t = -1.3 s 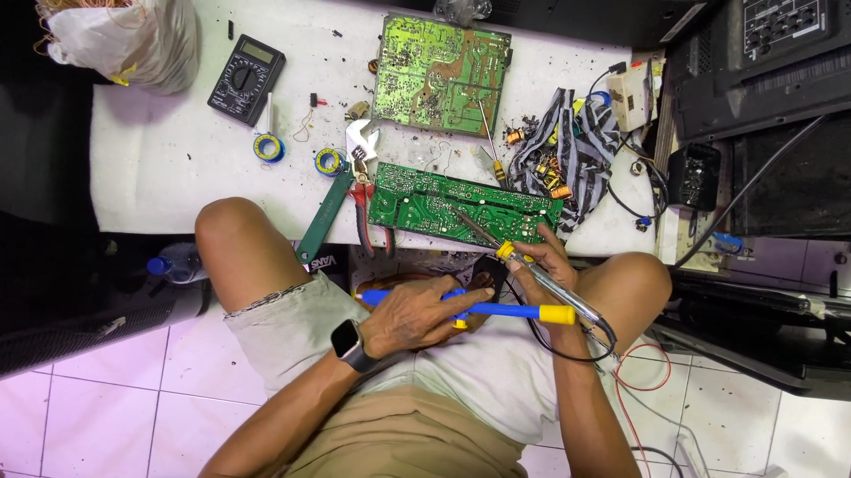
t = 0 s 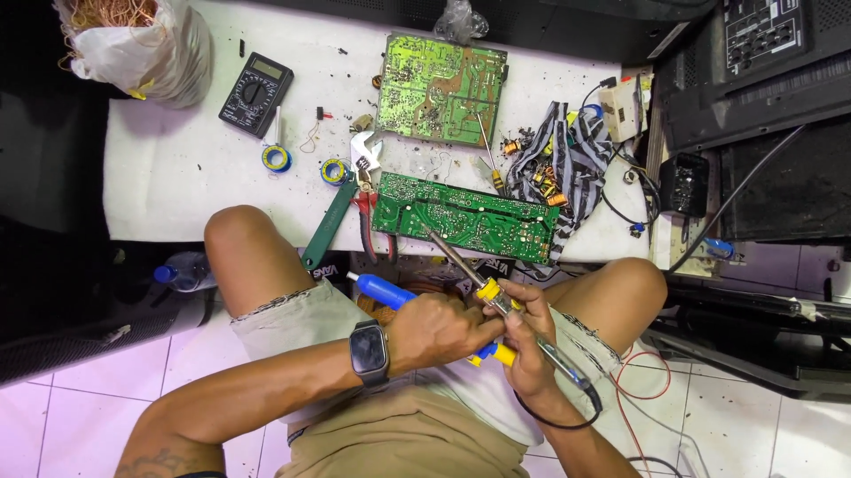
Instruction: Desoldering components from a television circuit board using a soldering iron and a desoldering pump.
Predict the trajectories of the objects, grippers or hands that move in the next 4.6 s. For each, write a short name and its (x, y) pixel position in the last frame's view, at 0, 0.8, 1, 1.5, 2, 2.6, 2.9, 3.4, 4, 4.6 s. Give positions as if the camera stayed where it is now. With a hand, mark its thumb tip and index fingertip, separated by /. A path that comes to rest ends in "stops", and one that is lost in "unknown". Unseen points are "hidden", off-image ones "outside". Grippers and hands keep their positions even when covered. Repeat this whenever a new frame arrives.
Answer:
blue and yellow desoldering pump: (436, 320) (380, 185) (394, 175) (395, 175) (393, 183) (390, 184) (391, 184) (394, 186) (389, 186) (386, 185)
soldering iron with yellow collar: (508, 307) (532, 276) (532, 275) (528, 274) (523, 274) stops
left hand: (484, 322)/(485, 323) (408, 219)/(399, 173) (421, 199)/(409, 160) (418, 198)/(409, 159) (419, 208)/(410, 166) (417, 211)/(407, 168) stops
right hand: (510, 318)/(503, 289) (519, 268)/(522, 252) (517, 271)/(521, 253) (516, 270)/(519, 254) (511, 268)/(514, 253) stops

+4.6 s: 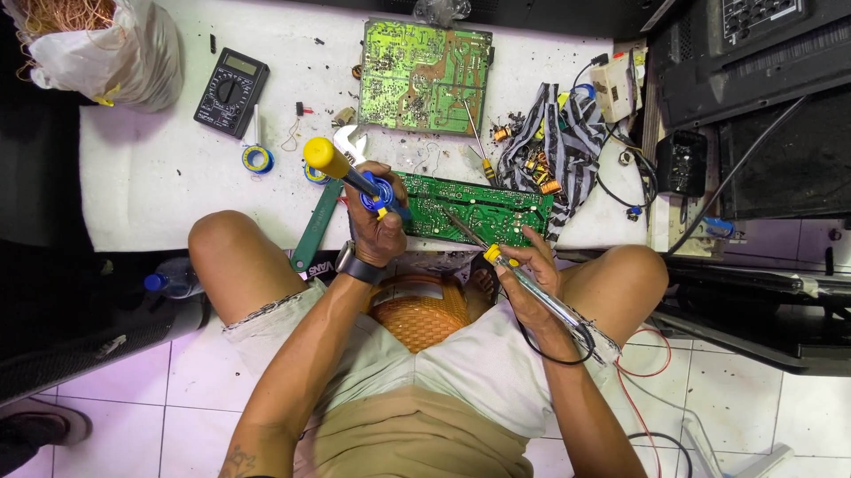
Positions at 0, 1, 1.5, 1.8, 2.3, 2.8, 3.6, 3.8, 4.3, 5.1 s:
blue and yellow desoldering pump: (368, 189) (365, 189) (369, 192) (369, 190) (364, 191) (368, 190) (370, 192) (374, 191) (401, 162) (445, 207)
soldering iron with yellow collar: (512, 268) (513, 268) (511, 270) (511, 269) (511, 269) (511, 268) (511, 267) (512, 268) (514, 268) (540, 271)
left hand: (398, 216)/(387, 169) (394, 213)/(382, 170) (396, 217)/(385, 169) (396, 216)/(385, 171) (391, 215)/(381, 169) (395, 218)/(385, 170) (395, 218)/(385, 171) (398, 217)/(387, 169) (420, 191)/(417, 145) (465, 231)/(456, 189)
right hand: (499, 268)/(504, 252) (499, 268)/(504, 251) (497, 268)/(502, 253) (498, 269)/(503, 252) (498, 269)/(503, 252) (498, 267)/(502, 251) (499, 267)/(502, 252) (498, 268)/(503, 251) (499, 267)/(504, 249) (533, 274)/(533, 262)

